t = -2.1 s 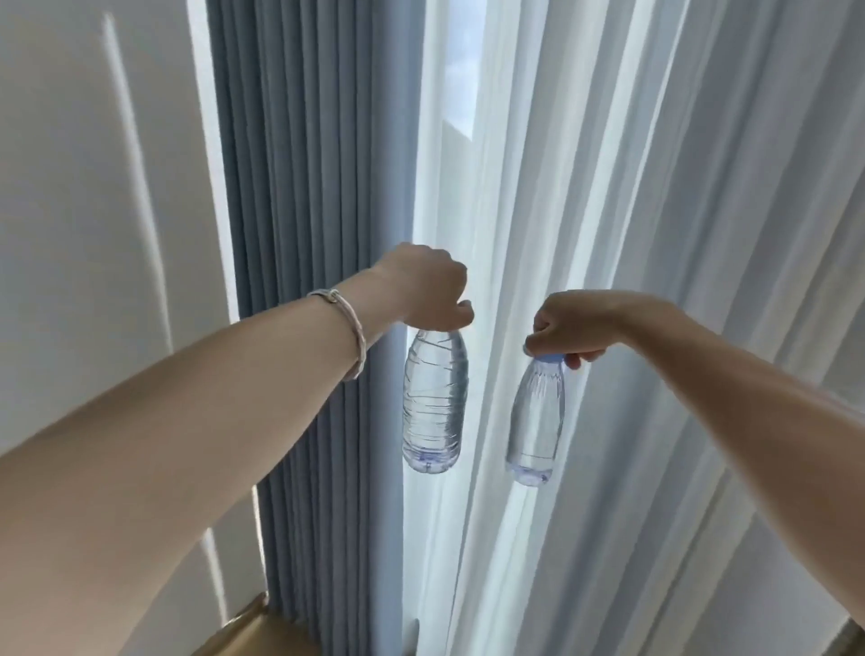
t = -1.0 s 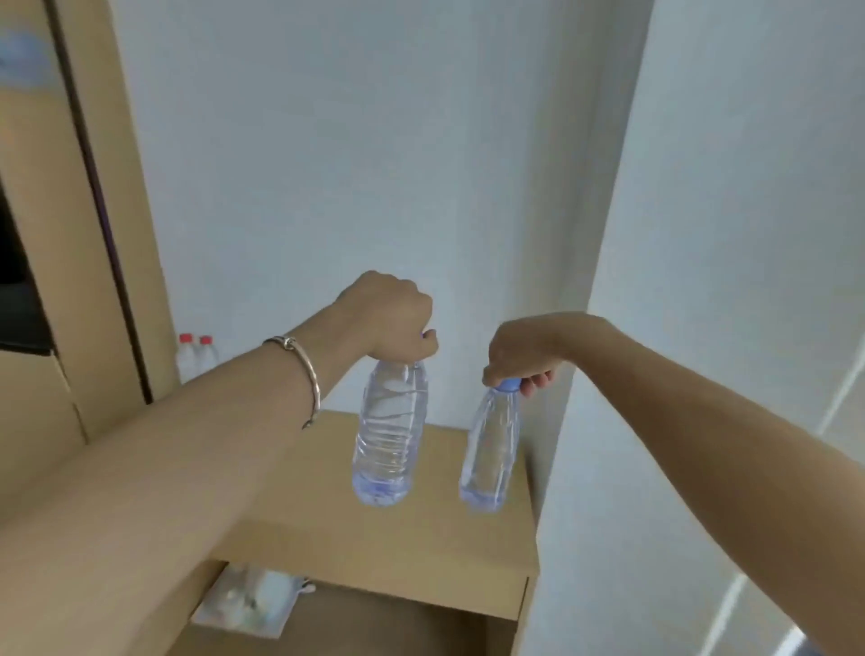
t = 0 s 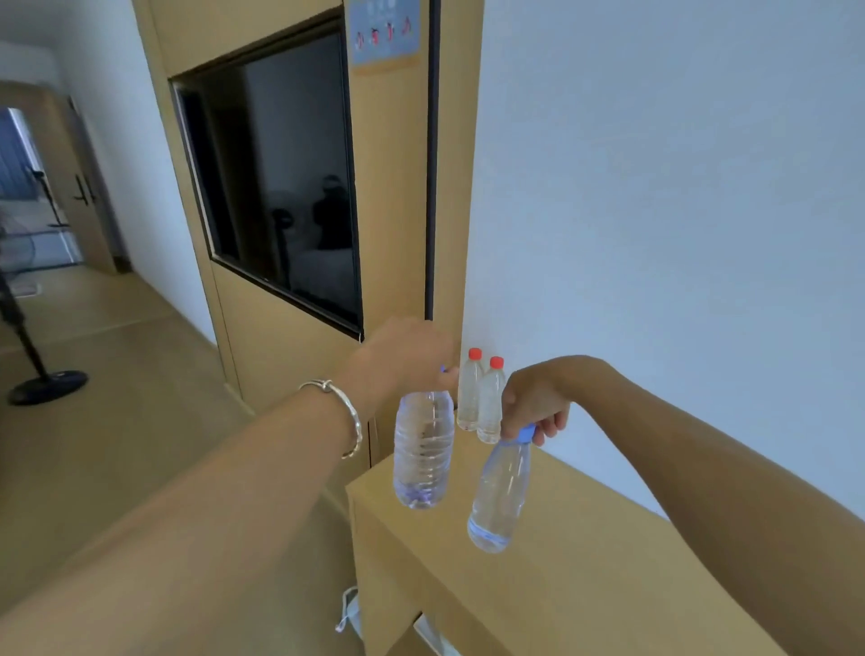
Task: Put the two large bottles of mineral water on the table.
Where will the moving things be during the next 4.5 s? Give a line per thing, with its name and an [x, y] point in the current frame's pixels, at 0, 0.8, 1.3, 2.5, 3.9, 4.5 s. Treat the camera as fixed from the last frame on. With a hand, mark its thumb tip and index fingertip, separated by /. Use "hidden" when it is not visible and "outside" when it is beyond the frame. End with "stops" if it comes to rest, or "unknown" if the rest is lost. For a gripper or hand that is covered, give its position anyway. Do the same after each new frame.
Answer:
ribbed clear water bottle with purple cap: [423, 442] [510, 396] [510, 390] stops
slim clear water bottle with blue cap: [501, 490] [552, 419] [534, 408] [523, 404] [531, 400] [531, 400]
left hand: [451, 356]/[421, 365] [516, 382]/[526, 385] [521, 386]/[529, 392] [522, 390]/[533, 392] [556, 376]/[565, 372] [734, 475]/[747, 469]
right hand: [504, 436]/[520, 435] [559, 417]/[566, 418] [547, 409]/[555, 414] [534, 409]/[547, 415] [555, 390]/[577, 398] [731, 523]/[773, 549]

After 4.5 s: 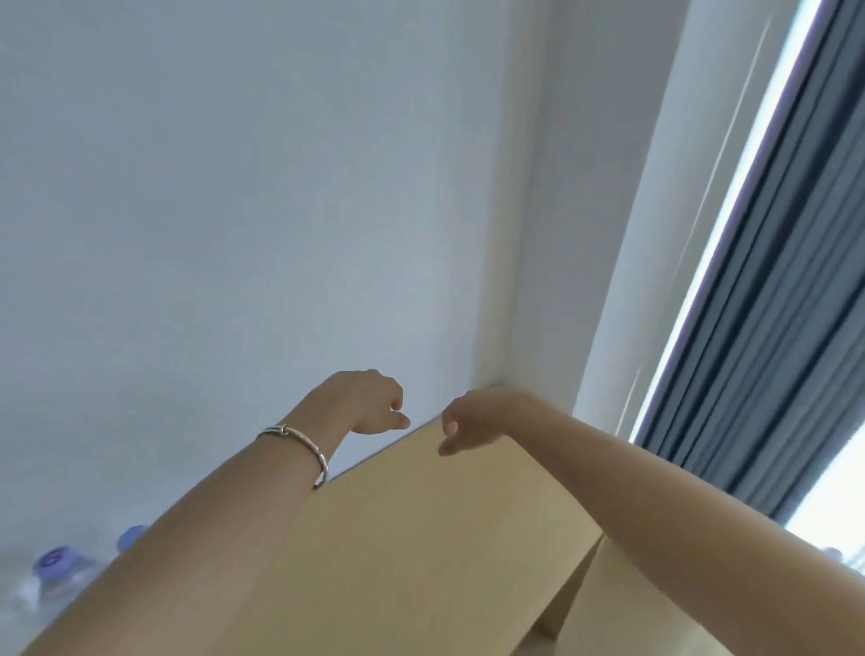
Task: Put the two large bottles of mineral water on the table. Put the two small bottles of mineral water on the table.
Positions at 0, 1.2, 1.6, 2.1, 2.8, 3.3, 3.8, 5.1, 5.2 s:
left hand: [410, 416]/[399, 402] outside outside outside outside outside outside outside outside
right hand: [439, 449]/[453, 438] outside outside outside outside outside outside outside outside

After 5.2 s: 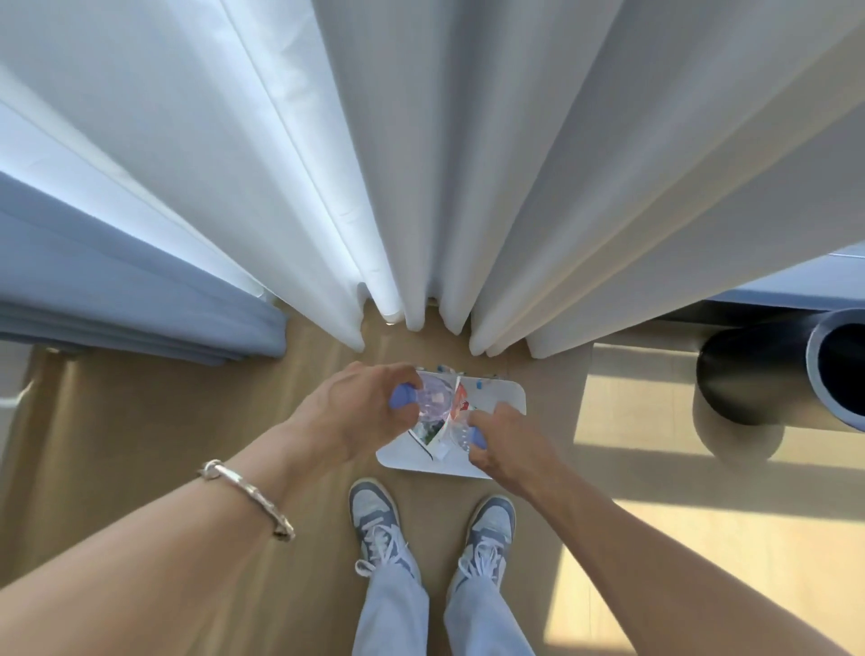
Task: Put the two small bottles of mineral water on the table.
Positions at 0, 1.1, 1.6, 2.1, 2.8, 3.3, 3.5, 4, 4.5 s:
small clear water bottle with blue cap: [426, 396] [386, 366] [414, 408] [442, 423] [431, 428] [411, 401] [427, 415] [408, 372] [420, 393]
small clear water bottle with blue cap: [468, 434] [489, 451] [485, 458] [474, 461] [485, 475] [478, 468] [472, 471] [477, 480] [479, 480]
red and white plastic label: [445, 421] [455, 434] [454, 424] [467, 402] [446, 417] [446, 417] [446, 417] [456, 416] [452, 401]
left hand: [418, 394]/[426, 375] [374, 358]/[388, 342] [407, 402]/[426, 378] [432, 410]/[448, 401] [411, 425]/[438, 414] [377, 410]/[405, 393] [387, 414]/[411, 398] [392, 370]/[399, 362] [413, 390]/[418, 376]
right hand: [469, 436]/[465, 419] [485, 459]/[486, 425] [479, 477]/[467, 404] [478, 486]/[461, 402] [481, 503]/[465, 422] [476, 495]/[475, 412] [473, 496]/[469, 417] [481, 506]/[475, 414] [481, 494]/[475, 428]

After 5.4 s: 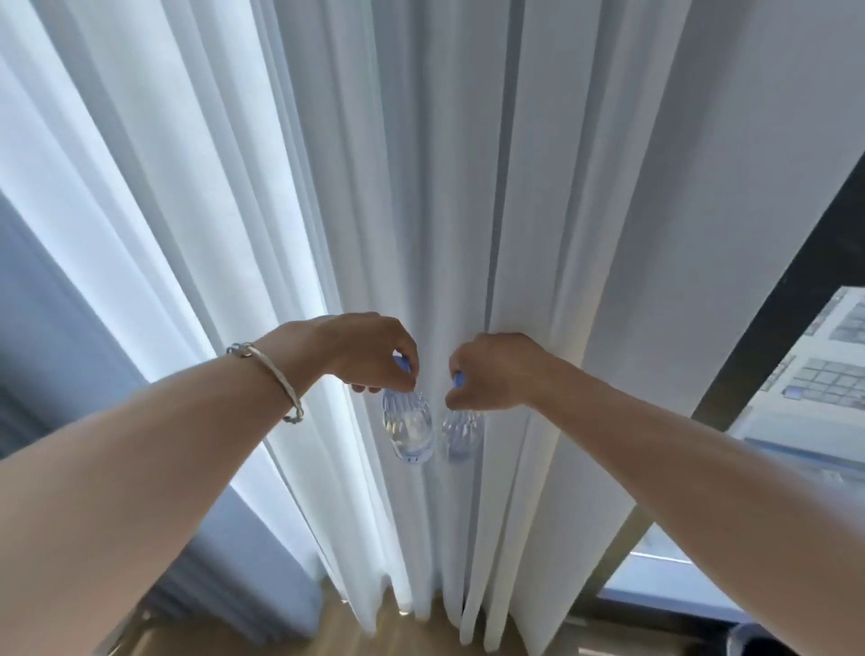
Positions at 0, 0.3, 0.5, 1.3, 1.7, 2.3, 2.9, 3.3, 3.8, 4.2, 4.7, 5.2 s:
small clear water bottle with blue cap: [407, 419] [337, 348] [255, 346] hidden hidden hidden hidden hidden hidden hidden hidden hidden
small clear water bottle with blue cap: [462, 426] [467, 353] [426, 343] hidden hidden hidden hidden hidden hidden hidden hidden hidden
left hand: [408, 381]/[413, 383] [357, 263]/[347, 274] [240, 218]/[234, 236] unknown
right hand: [450, 392]/[469, 390] [419, 271]/[467, 264] [347, 218]/[415, 217] unknown

